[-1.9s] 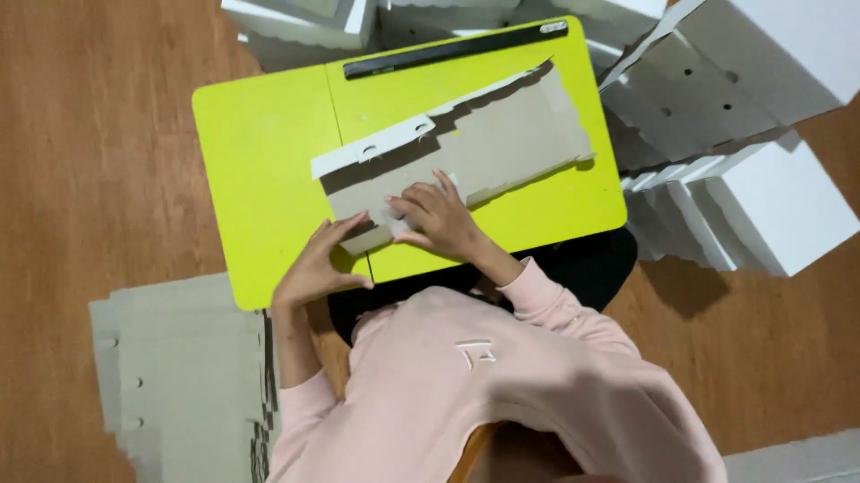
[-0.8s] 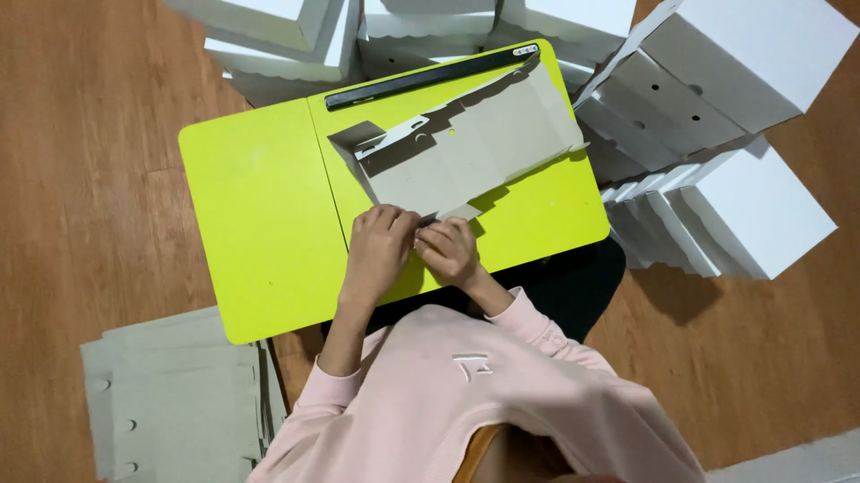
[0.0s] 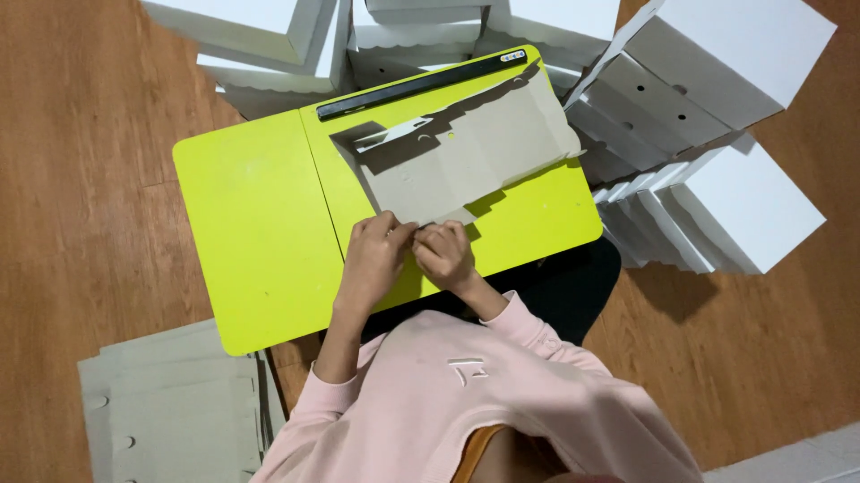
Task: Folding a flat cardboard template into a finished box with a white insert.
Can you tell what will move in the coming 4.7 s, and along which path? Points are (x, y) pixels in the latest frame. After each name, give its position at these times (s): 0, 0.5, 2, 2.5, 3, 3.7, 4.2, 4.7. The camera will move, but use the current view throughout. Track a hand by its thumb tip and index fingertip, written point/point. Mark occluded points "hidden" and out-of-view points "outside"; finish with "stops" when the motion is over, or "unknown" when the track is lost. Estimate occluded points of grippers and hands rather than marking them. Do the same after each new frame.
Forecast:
white folding cardboard box: (457, 152) (461, 151) (444, 171) (444, 166) (434, 165) (426, 185) (432, 169) (417, 166)
left hand: (406, 241)/(413, 231) (411, 234)/(417, 226) (424, 253)/(430, 251) (457, 237)/(460, 208) (459, 239)/(461, 224) (434, 251)/(434, 210) (484, 203)/(504, 208) (486, 198)/(491, 208)
right hand: (412, 236)/(417, 248) (477, 208)/(501, 182) (475, 234)/(461, 223) (471, 223)/(472, 229) (466, 221)/(468, 229) (505, 225)/(503, 223) (537, 194)/(554, 191) (509, 209)/(504, 197)

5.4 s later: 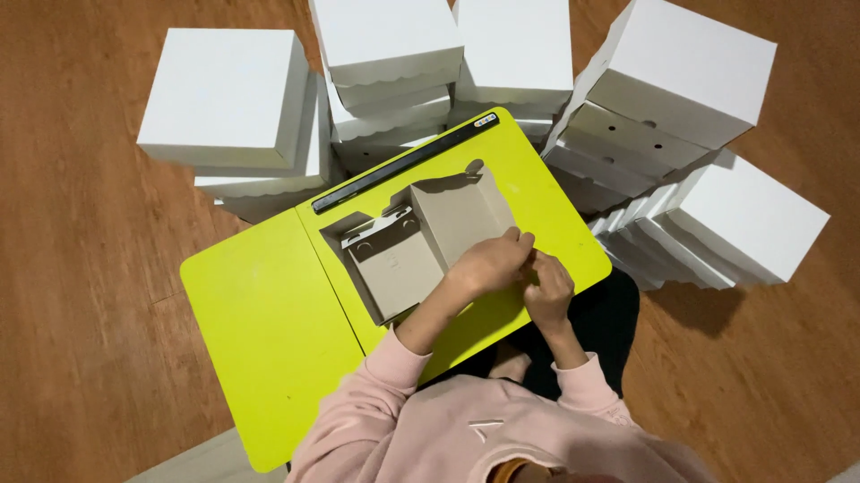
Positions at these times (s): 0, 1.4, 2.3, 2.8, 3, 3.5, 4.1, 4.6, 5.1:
white folding cardboard box: (426, 241) (511, 235) (551, 218) (541, 209) (538, 207) (497, 205) (456, 191) (452, 173) (463, 164)
left hand: (520, 279)/(526, 252) (429, 213)/(468, 193) (500, 301)/(500, 297) (456, 246)/(461, 245) (461, 246)/(463, 244) (437, 258)/(435, 256) (391, 244)/(398, 245) (373, 210)/(386, 212) (390, 218)/(405, 216)
right hand: (525, 258)/(525, 265) (518, 266)/(525, 282) (536, 253)/(554, 259) (536, 269)/(529, 279) (528, 267)/(516, 275) (450, 282)/(447, 278) (396, 254)/(399, 258) (383, 213)/(388, 218) (398, 210)/(406, 213)

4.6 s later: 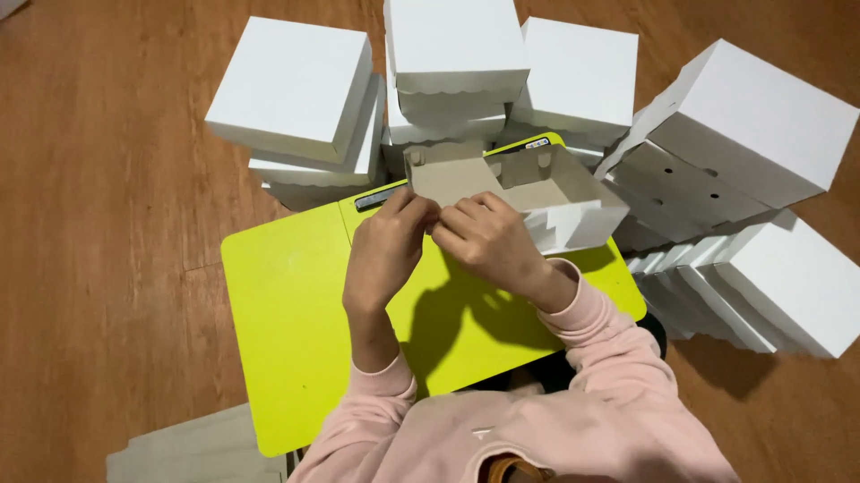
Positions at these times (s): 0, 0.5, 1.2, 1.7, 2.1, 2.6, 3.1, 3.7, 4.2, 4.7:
white folding cardboard box: (508, 192) (522, 185) (522, 192) (519, 188) (505, 204) (548, 183) (506, 205) stops
left hand: (424, 216)/(435, 220) (440, 226)/(455, 227) (441, 232)/(458, 227) (435, 233)/(442, 237) (435, 251)/(437, 249) (513, 228)/(520, 219) (500, 276)/(506, 269) (514, 260)/(514, 247) (498, 241)/(497, 236) (495, 247)/(496, 240)
right hand: (433, 221)/(437, 226) (451, 220)/(457, 224) (459, 229)/(458, 233) (496, 246)/(491, 204) (527, 265)/(525, 228) (534, 260)/(530, 264) (539, 273)/(535, 281) (523, 290)/(527, 255) (534, 300)/(517, 280) (599, 258)/(603, 246)

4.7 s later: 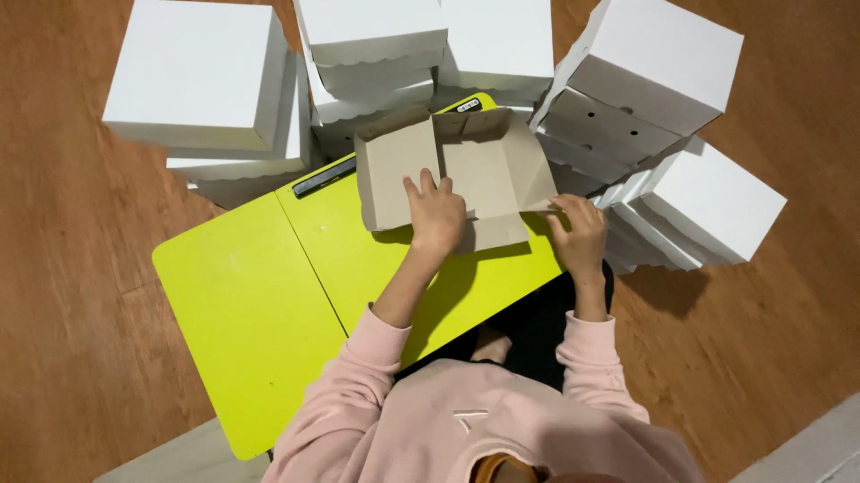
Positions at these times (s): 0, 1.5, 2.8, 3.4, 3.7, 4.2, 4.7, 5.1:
white folding cardboard box: (453, 174) (429, 217) (436, 203) (423, 202) (418, 212) (418, 211) (412, 220) (414, 221)
left hand: (449, 217)/(449, 210) (456, 250)/(459, 246) (472, 250)/(474, 237) (464, 235)/(474, 210) (496, 237)/(497, 231) (484, 236)/(495, 227) (480, 234)/(487, 234) (487, 264)/(485, 259)
right hand: (548, 213)/(550, 201) (462, 272)/(469, 282) (494, 240)/(489, 239) (506, 229)/(499, 232) (497, 236)/(497, 242) (502, 240)/(499, 246) (505, 232)/(504, 243) (491, 252)/(502, 239)

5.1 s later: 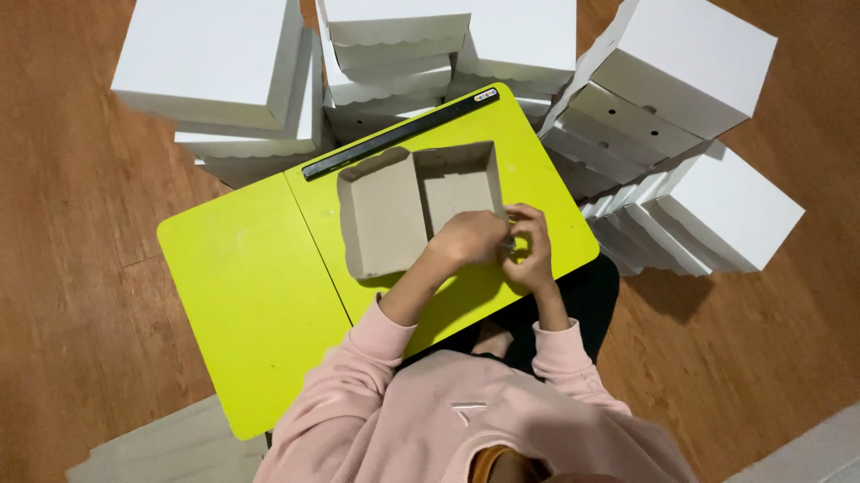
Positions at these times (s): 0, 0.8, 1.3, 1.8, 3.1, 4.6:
white folding cardboard box: (422, 208) (429, 235) (431, 219) (447, 198) (454, 275) (804, 192)
left hand: (494, 255)/(492, 250) (393, 192)/(391, 173) (368, 179)/(355, 180) (384, 137)/(372, 111) (405, 331)/(411, 314) (697, 219)/(729, 180)
right hand: (498, 244)/(511, 230) (519, 242)/(519, 204) (497, 152)/(479, 147) (509, 129)/(520, 112) (518, 300)/(501, 291) (765, 256)/(810, 245)

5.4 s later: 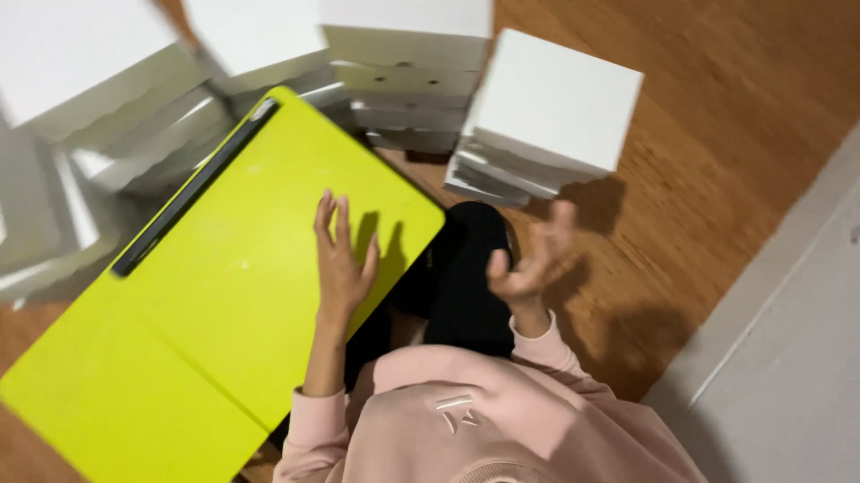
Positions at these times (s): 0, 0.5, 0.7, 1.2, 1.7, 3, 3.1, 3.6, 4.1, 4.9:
left hand: (373, 236)/(343, 195) outside outside outside outside outside outside outside outside outside
right hand: (489, 250)/(534, 221) (299, 442)/(262, 440) outside (295, 477)/outside outside outside outside outside outside outside

